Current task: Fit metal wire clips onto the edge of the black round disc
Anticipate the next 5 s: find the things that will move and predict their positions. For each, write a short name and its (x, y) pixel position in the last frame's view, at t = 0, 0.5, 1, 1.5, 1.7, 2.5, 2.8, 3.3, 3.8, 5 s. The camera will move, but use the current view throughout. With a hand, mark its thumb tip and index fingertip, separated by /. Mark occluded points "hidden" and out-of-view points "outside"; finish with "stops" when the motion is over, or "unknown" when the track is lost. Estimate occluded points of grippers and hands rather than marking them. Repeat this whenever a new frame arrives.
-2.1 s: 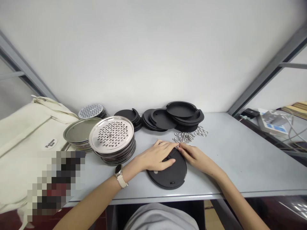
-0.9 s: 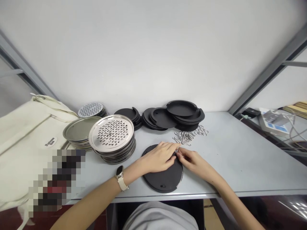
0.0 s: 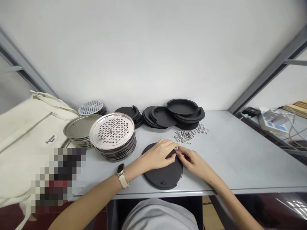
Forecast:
left hand: (175, 154)/(182, 149) (175, 154)/(180, 153) (175, 154)/(180, 153) stops

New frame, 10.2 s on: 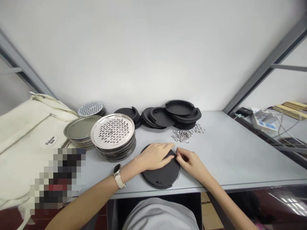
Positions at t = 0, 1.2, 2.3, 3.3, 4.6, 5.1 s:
left hand: (173, 156)/(173, 149) (174, 156)/(175, 152) (172, 164)/(165, 163) (174, 164)/(167, 161) (172, 163)/(165, 162) (172, 163)/(165, 162)
right hand: (177, 154)/(183, 159) (176, 154)/(179, 158) (176, 159)/(182, 165) (175, 156)/(180, 163) (175, 157)/(175, 163) (175, 156)/(175, 163)

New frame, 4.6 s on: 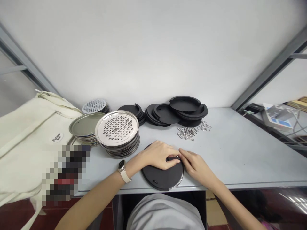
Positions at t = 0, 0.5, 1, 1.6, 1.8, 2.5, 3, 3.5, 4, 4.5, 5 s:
right hand: (180, 155)/(180, 161) (180, 154)/(180, 161) (179, 154)/(181, 162) (180, 153)/(182, 161) (180, 153)/(181, 160) (181, 155)/(183, 162) (181, 154)/(182, 162) (181, 152)/(184, 161) (181, 153)/(182, 161) (181, 154)/(186, 163) (181, 153)/(186, 160)

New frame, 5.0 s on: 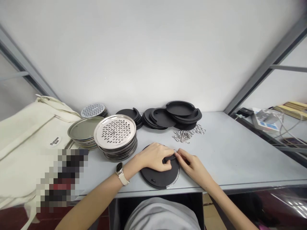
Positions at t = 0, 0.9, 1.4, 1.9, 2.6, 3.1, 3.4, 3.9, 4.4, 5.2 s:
small metal wire clip: (175, 153) (186, 145) (177, 148) stops
left hand: (169, 162)/(167, 160) (172, 155)/(164, 155) stops
right hand: (177, 155)/(181, 162) (186, 146)/(187, 152) (178, 147)/(179, 152) (178, 150)/(181, 156) (177, 148)/(182, 156) (176, 149)/(179, 157) (177, 149)/(178, 156) (176, 148)/(178, 157) stops

